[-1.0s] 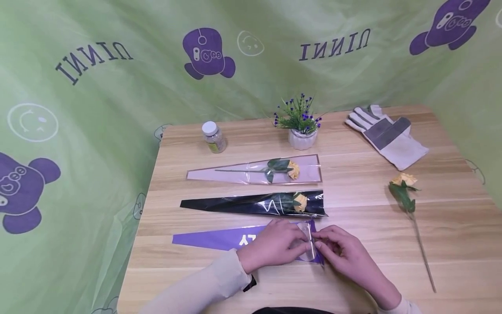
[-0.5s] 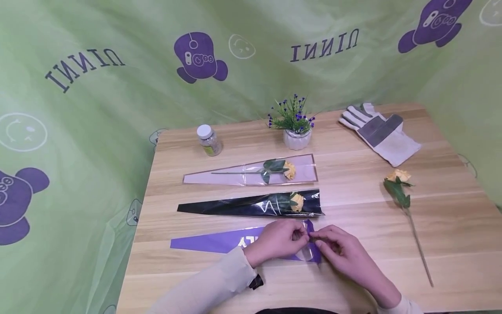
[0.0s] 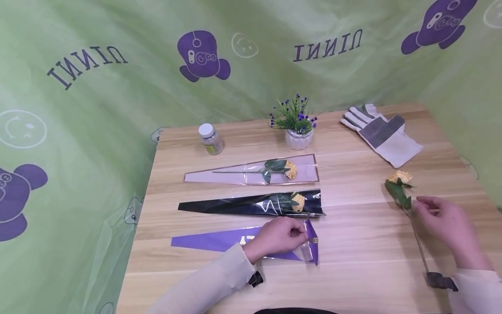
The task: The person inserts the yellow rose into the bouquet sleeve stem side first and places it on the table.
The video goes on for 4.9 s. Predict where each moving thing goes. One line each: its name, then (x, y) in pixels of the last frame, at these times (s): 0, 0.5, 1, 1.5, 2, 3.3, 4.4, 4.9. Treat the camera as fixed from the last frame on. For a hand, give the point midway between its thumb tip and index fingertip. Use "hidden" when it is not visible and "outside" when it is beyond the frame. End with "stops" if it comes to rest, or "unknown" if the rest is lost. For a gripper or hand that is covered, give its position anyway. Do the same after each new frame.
yellow rose with green leaves: (408, 208) (388, 209) (391, 191) (413, 184) (388, 201) (363, 223) (350, 230) (332, 234)
left hand: (308, 240) (308, 239) (308, 239) (309, 238) (312, 235) (315, 237) (317, 234) (319, 233)
right hand: (414, 203) (393, 207) (394, 197) (418, 188) (390, 204) (377, 224) (364, 230) (342, 236)

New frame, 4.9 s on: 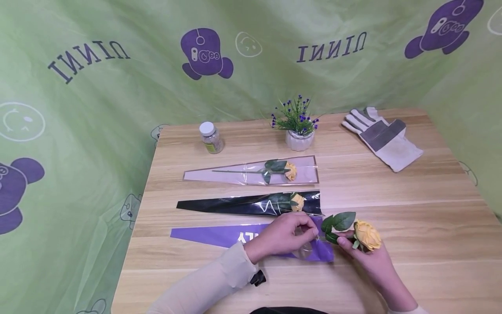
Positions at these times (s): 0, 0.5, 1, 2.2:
yellow rose with green leaves: (331, 236) (326, 233) (323, 233) (300, 233)
right hand: (341, 238) (356, 229) (354, 234) (328, 240)

